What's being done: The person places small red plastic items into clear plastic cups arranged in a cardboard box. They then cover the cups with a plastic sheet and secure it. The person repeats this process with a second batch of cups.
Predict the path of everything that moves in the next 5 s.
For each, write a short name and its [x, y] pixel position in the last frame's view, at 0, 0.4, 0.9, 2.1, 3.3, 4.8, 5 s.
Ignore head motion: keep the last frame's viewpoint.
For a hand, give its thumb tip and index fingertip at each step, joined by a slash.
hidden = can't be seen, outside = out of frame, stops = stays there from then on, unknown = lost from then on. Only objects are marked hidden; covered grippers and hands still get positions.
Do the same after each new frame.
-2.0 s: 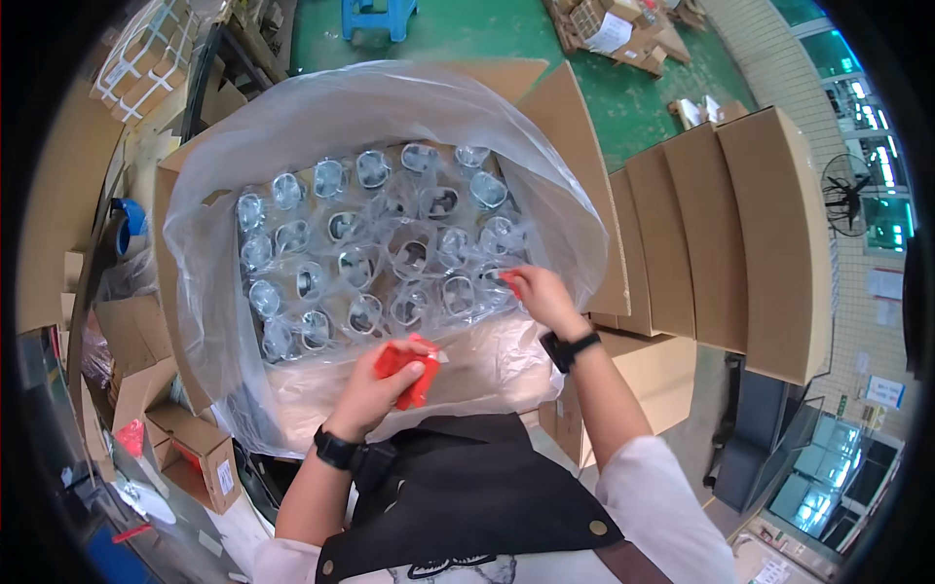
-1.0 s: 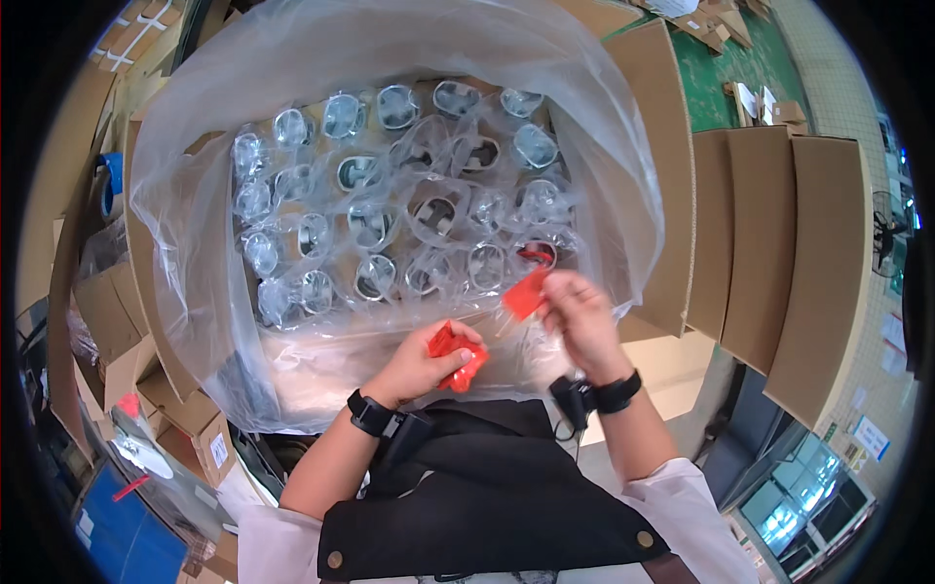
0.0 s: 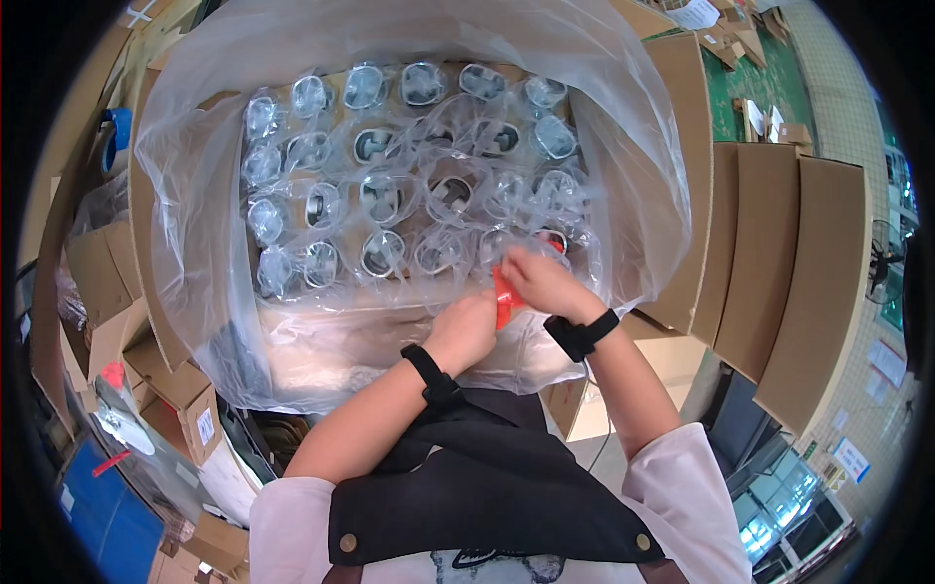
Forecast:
bunch of red plastic packets: [504, 311] [489, 322] [454, 326] [385, 336] [341, 354] [314, 350] [316, 355]
left hand: [480, 323]/[489, 304] [486, 329]/[490, 316] [473, 325]/[465, 326] [394, 328]/[404, 302] [335, 332]/[359, 320] [311, 332]/[338, 324] [305, 311]/[331, 307]
right hand: [505, 268]/[509, 266] [504, 251]/[513, 258] [471, 304]/[473, 308] [434, 267]/[435, 257] [388, 256]/[393, 256] [279, 323]/[284, 320] [289, 214]/[293, 211]

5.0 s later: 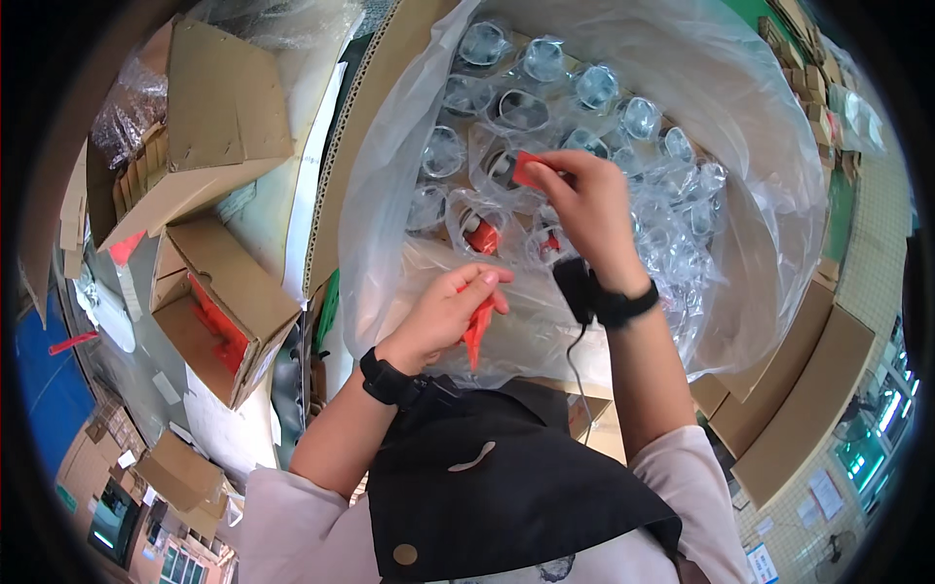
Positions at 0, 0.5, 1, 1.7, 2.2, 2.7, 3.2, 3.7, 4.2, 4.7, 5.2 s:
bunch of red plastic packets: [478, 324] [491, 290] [481, 281] [435, 322] [592, 327] [641, 317] [627, 248] [642, 263] [662, 283] [687, 290] [686, 265]
left hand: [494, 276]/[511, 281] [513, 282]/[510, 250] [511, 252]/[509, 243] [454, 271]/[458, 273] [612, 324]/[609, 290] [656, 306]/[651, 292] [618, 270]/[612, 264] [618, 284]/[622, 279] [675, 286]/[674, 258] [696, 300]/[689, 287] [695, 271]/[683, 264]
right hand: [530, 172]/[527, 169] [522, 248]/[526, 244] [600, 191]/[610, 186] [583, 302]/[583, 291] [624, 326]/[618, 312] [677, 319]/[677, 316] [673, 256]/[667, 248] [654, 267]/[649, 264] [671, 256]/[671, 249] [765, 301]/[757, 289] [684, 266]/[680, 259]

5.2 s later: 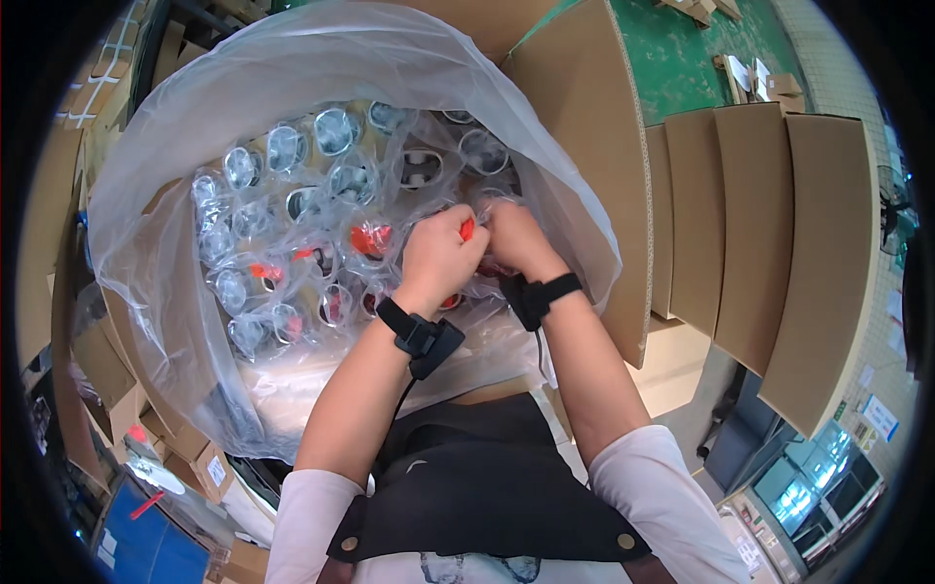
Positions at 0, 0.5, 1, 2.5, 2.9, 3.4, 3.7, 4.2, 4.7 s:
bunch of red plastic packets: [466, 229] [443, 257] [393, 272] [281, 260] [213, 265] hidden hidden hidden hidden
left hand: [480, 228]/[467, 229] [451, 246]/[464, 233] [395, 252]/[409, 231] [285, 247]/[297, 223] [218, 265]/[224, 243] [203, 239]/[201, 219] [209, 305]/[218, 289] [458, 328]/[437, 294] [448, 310]/[440, 294]
right hand: [498, 218]/[493, 214] [507, 209]/[514, 208] [452, 149]/[457, 153] [269, 244]/[280, 239] [286, 210]/[280, 193] [372, 295]/[369, 276] [478, 314]/[487, 305] [522, 328]/[541, 282] [509, 268]/[509, 265]

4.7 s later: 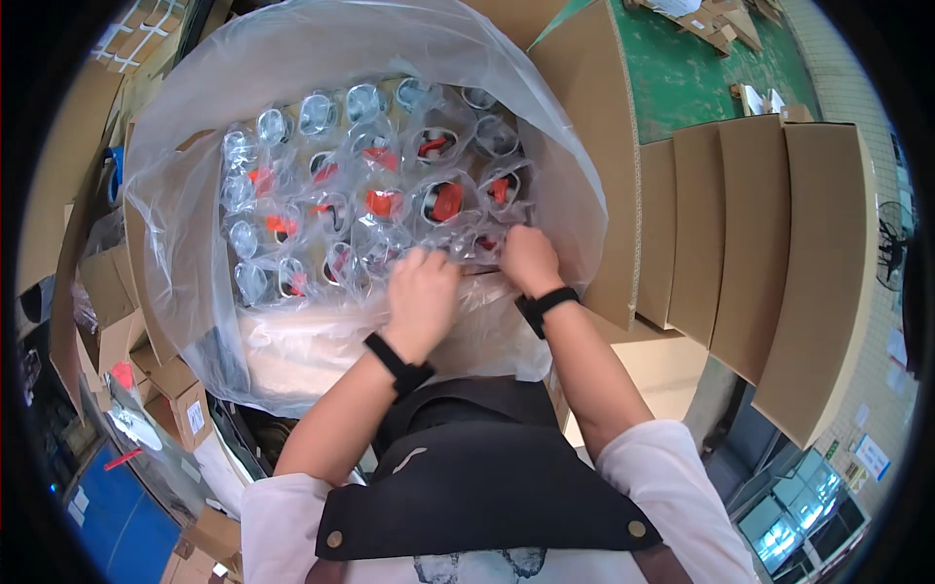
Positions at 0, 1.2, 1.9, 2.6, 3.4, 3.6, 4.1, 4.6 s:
bagged metal cup with red packet: [488, 244] [498, 244] [495, 243] [227, 492] [204, 468] stops
bagged metal cup: [439, 262] [439, 262] [439, 262] [439, 262] [453, 259] [456, 258] [466, 250] [448, 255]
left hand: [447, 278]/[441, 263] [476, 261]/[484, 246] [496, 248]/[494, 239] [228, 484]/[230, 493] [446, 281]/[449, 260] [455, 283]/[449, 277] [464, 277]/[458, 269] [414, 229]/[405, 214]
right hand: [509, 248]/[510, 247] [505, 275]/[491, 246] [538, 301]/[519, 275] [479, 268]/[476, 253] [482, 249]/[488, 248] [469, 278]/[468, 245] [484, 254]/[483, 249] [454, 220]/[456, 219]

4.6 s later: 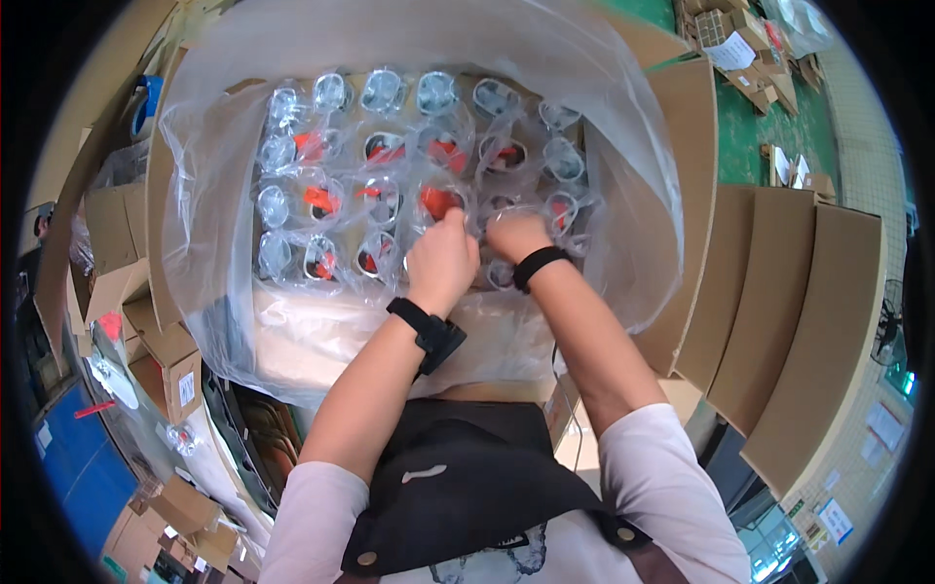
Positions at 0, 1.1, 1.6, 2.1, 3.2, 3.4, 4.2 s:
large bunch of bagged cups: [456, 199] [445, 191] [447, 211] [153, 452] [151, 428] stops
small bunch of bagged cups: [349, 147] [349, 147] [349, 147] [349, 147] [349, 147] [349, 147] [331, 154]
left hand: [464, 238]/[457, 221] [427, 236]/[420, 195] [412, 270]/[419, 247] [205, 500]/[183, 497] [144, 468]/[125, 461] [159, 477]/[141, 448] [331, 257]/[326, 232]
right hand: [497, 235]/[498, 234] [461, 211]/[449, 169] [481, 241]/[492, 223] [208, 499]/[188, 487] [141, 471]/[124, 454] [175, 484]/[162, 458] [340, 166]/[319, 146]

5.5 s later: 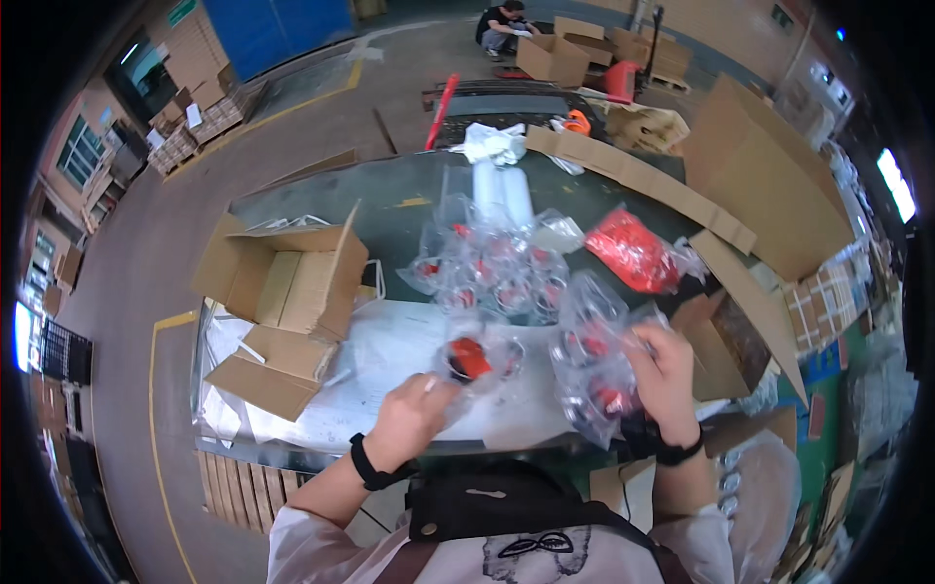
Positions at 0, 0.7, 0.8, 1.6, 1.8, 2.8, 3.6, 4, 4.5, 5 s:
bagged metal cup: [670, 574] [670, 574] [670, 574] [670, 574] [670, 574] [652, 512] hidden hidden hidden hidden
bagged metal cup: [673, 467] [673, 467] [673, 467] [673, 467] [673, 467] [673, 467] [673, 467] [673, 467] [668, 483] [678, 511]
pair of bagged cups: [465, 362] [394, 310] [388, 319] stops
small bunch of bagged cups: [596, 362] [415, 209] [407, 212] hidden hidden [431, 213] [431, 213] hidden hidden hidden
left hand: [441, 409]/[454, 392] [403, 343]/[392, 308] [386, 351]/[367, 313] [636, 548]/[658, 533] [650, 536]/[676, 521] [661, 515]/[663, 491] [632, 540]/[631, 535] [680, 497]/[671, 490] [661, 478]/[651, 477] [681, 497]/[676, 494]
right hand: [626, 343]/[627, 338] [417, 199]/[418, 201] [415, 206]/[409, 200] outside outside [660, 538]/[686, 504] [591, 558]/[587, 557] [604, 576]/[604, 568] [660, 490]/[661, 490] [678, 542]/[676, 545]

